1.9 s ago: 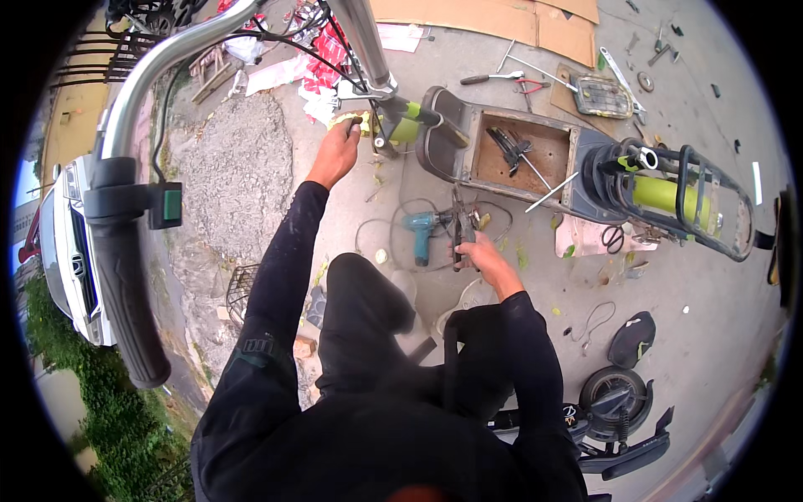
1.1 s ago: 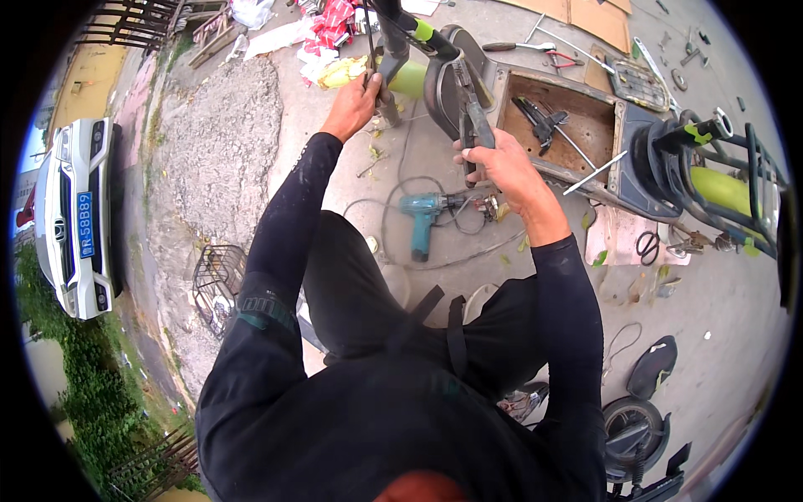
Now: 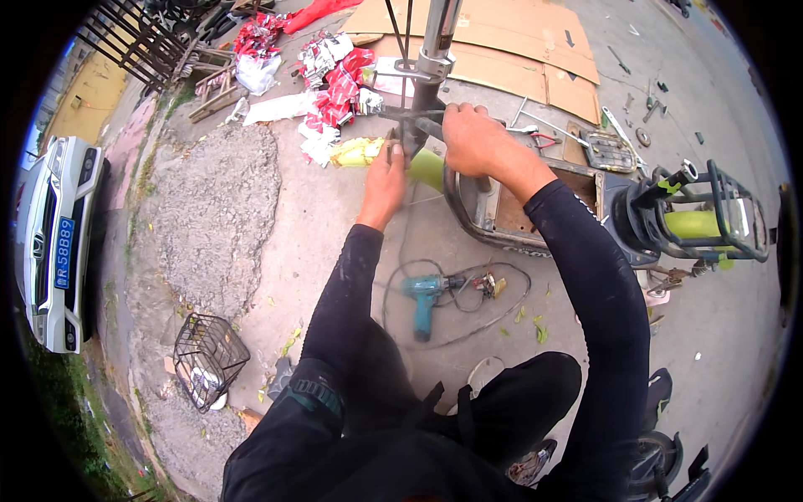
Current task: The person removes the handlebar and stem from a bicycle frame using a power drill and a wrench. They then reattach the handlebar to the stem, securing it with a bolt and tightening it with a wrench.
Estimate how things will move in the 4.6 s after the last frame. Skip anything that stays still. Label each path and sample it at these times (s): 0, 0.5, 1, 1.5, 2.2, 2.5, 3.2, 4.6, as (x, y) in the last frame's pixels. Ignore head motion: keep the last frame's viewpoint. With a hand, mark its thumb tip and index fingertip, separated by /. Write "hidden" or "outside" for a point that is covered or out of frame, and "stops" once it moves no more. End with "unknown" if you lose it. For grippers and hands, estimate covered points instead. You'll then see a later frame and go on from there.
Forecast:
dark metal cutting pliers: (424, 122) (419, 127) (415, 134) (421, 146) (414, 154) (424, 153) (456, 180) (396, 181)
left hand: (397, 146)/(405, 154) (391, 152)/(395, 160) (427, 145)/(442, 162) (447, 156)/(446, 154) (409, 167)/(430, 182) (418, 164)/(456, 173) (454, 193)/(468, 213) (402, 105)/(405, 122)
right hand: (456, 147)/(460, 122) (454, 146)/(462, 132) (438, 168)/(453, 161) (448, 172)/(456, 177) (429, 178)/(434, 180) (437, 172)/(444, 179) (443, 198)/(451, 202) (391, 216)/(378, 194)

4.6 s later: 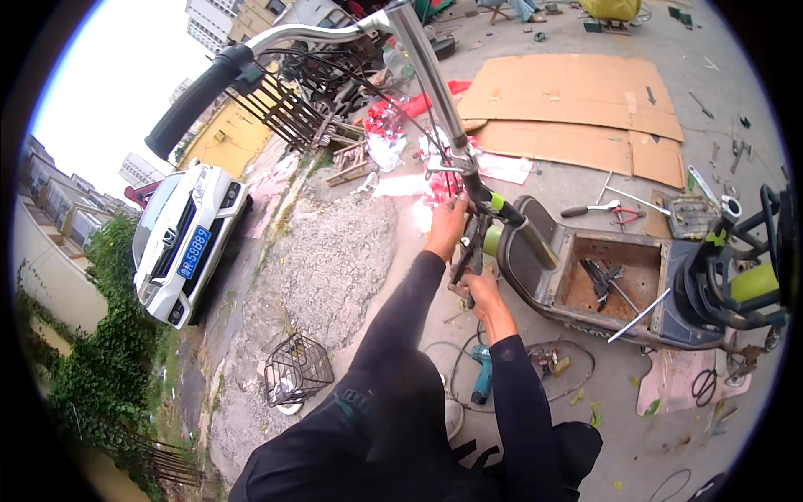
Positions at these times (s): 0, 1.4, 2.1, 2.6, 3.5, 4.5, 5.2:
dark metal cutting pliers: (469, 255) (479, 253) (484, 232) (481, 236) (480, 240) (490, 239) (492, 245)
left hand: (464, 194)/(470, 207) (480, 198)/(486, 210) (475, 200)/(483, 210) (475, 201)/(480, 211) (492, 248)/(483, 246) (483, 271)/(472, 271) (494, 268)/(483, 272)
right hand: (461, 283)/(455, 265) (465, 279)/(465, 269) (472, 257)/(471, 249) (465, 248)/(460, 243) (478, 248)/(473, 251) (468, 249)/(465, 258) (471, 252)/(473, 270)

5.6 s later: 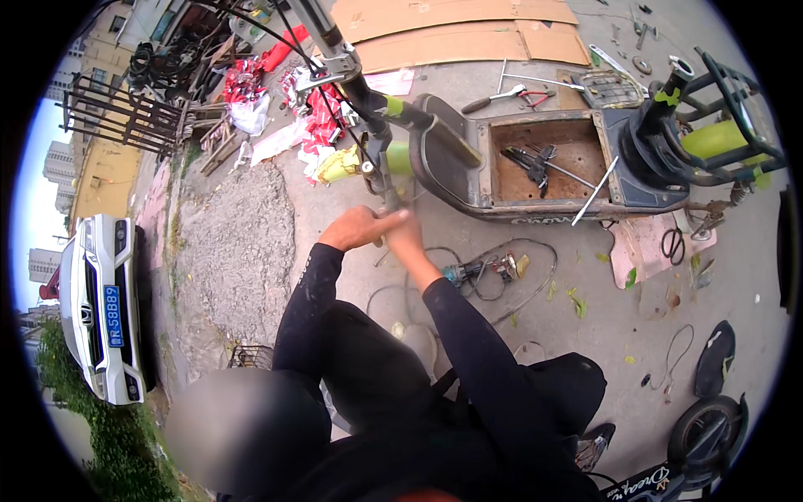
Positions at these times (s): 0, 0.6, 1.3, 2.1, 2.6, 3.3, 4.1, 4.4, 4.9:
dark metal cutting pliers: (390, 198) (404, 171) (427, 161) hidden hidden hidden hidden hidden hidden
left hand: (402, 208)/(374, 225) (350, 137)/(378, 167) (201, 26)/(222, 34) (192, 45)/(207, 30) (185, 40)/(211, 29) (203, 22)/(225, 20) outside outside (182, 7)/(198, 1)
right hand: (376, 214)/(385, 221) (378, 203)/(380, 188) (401, 184)/(401, 191) (425, 271)/(435, 275) (363, 202)/(377, 199) (242, 79)/(260, 91) (195, 5)/(217, 3) (195, 18)/(217, 37) (190, 39)/(212, 62)

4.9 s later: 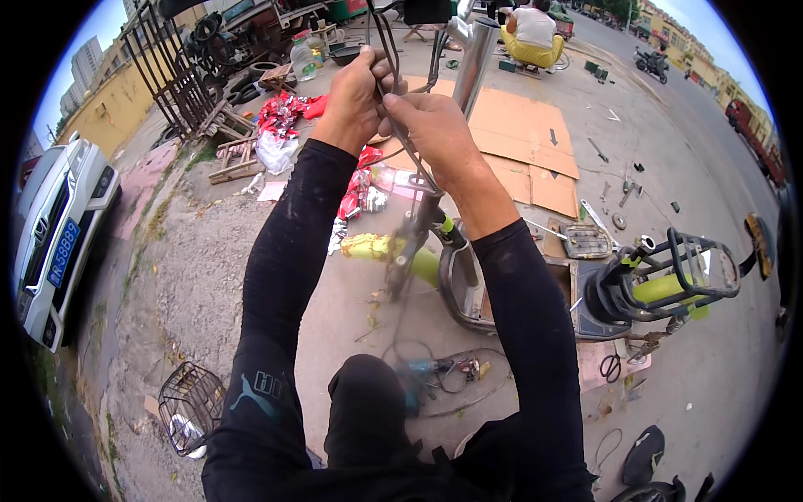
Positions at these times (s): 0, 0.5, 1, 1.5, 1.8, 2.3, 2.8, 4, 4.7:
silver handlebar with stem, black grips and cables: (476, 58) (476, 58) (476, 58) (476, 58) (476, 58) (476, 58) (464, 53) (465, 92) (471, 60)
left hand: (367, 44)/(385, 54) (274, 20)/(268, 22) (358, 79)/(349, 85) (409, 72)/(393, 105) (433, 59)/(428, 60) (408, 43)/(404, 55) outside/(379, 7) outside (321, 109)/(323, 116)
right hand: (388, 96)/(384, 125) (404, 133)/(408, 145) (468, 134)/(459, 127) (491, 184)/(487, 182) (472, 155)/(472, 143) (405, 53)/(394, 65) (415, 43)/(400, 51) (426, 49)/(410, 57) (443, 78)/(468, 85)

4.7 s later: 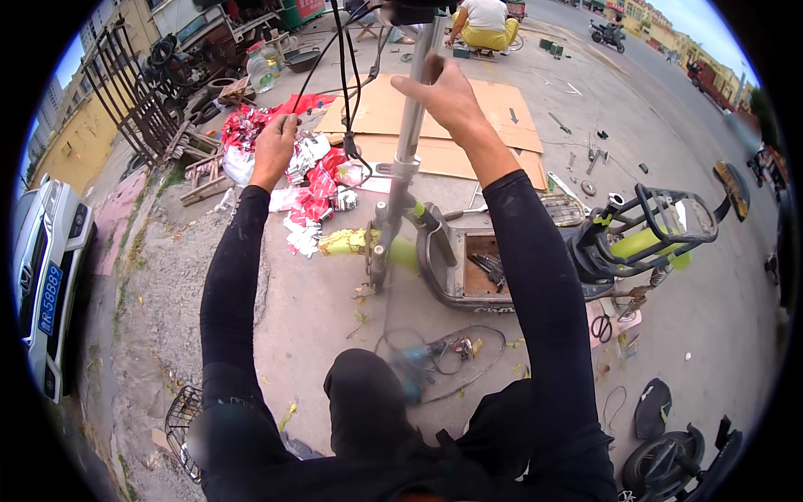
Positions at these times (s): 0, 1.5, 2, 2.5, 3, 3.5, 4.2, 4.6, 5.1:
silver handlebar with stem, black grips and cables: (428, 53) (439, 66) (510, 63) (579, 114) (600, 164) (578, 124) (232, 290) (290, 317) (315, 327)
silver stem collar: (404, 168) (409, 156) (459, 155) (487, 225) (502, 255) (500, 248) hidden hidden hidden
left hand: (293, 116)/(296, 123) (436, 168)/(409, 153) (483, 170)/(465, 144) (516, 233)/(494, 208) (537, 266)/(517, 224) (531, 252)/(517, 219) (295, 357)/(295, 360) (295, 343)/(303, 339) (340, 328)/(335, 317)
right hand: (404, 73)/(428, 76) (426, 27)/(429, 39) outside (559, 80)/(570, 91) (585, 131)/(592, 143) (554, 99)/(560, 114) (307, 351)/(304, 332) (304, 351)/(301, 336) (330, 332)/(330, 315)

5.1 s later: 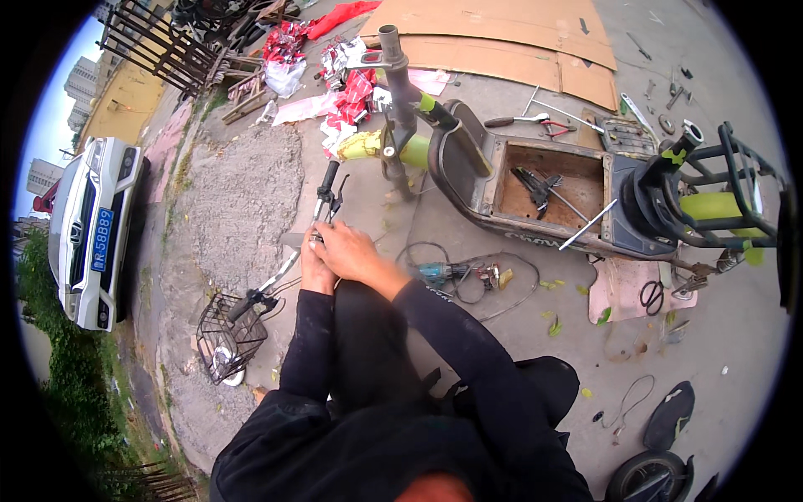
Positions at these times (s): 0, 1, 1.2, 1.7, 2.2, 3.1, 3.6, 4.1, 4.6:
silver handlebar with stem, black grips and cables: (299, 241) (329, 242) (336, 251) (326, 285) (316, 281) (317, 266) (308, 281) (283, 285) (290, 284)
left hand: (336, 241)/(333, 229) (359, 262)/(361, 236) (387, 263)/(382, 242) (387, 289)/(378, 269) (370, 287)/(362, 275) (333, 288)/(330, 257) (294, 282)/(289, 255) (252, 283)/(239, 276) (257, 272)/(235, 272)
right hand: (314, 246)/(319, 227) (346, 252)/(357, 231) (378, 257)/(396, 244) (381, 285)/(398, 270) (367, 291)/(372, 272) (484, 270)/(498, 257) (513, 274)/(524, 266) (499, 267)/(505, 256) (487, 262)/(495, 256)

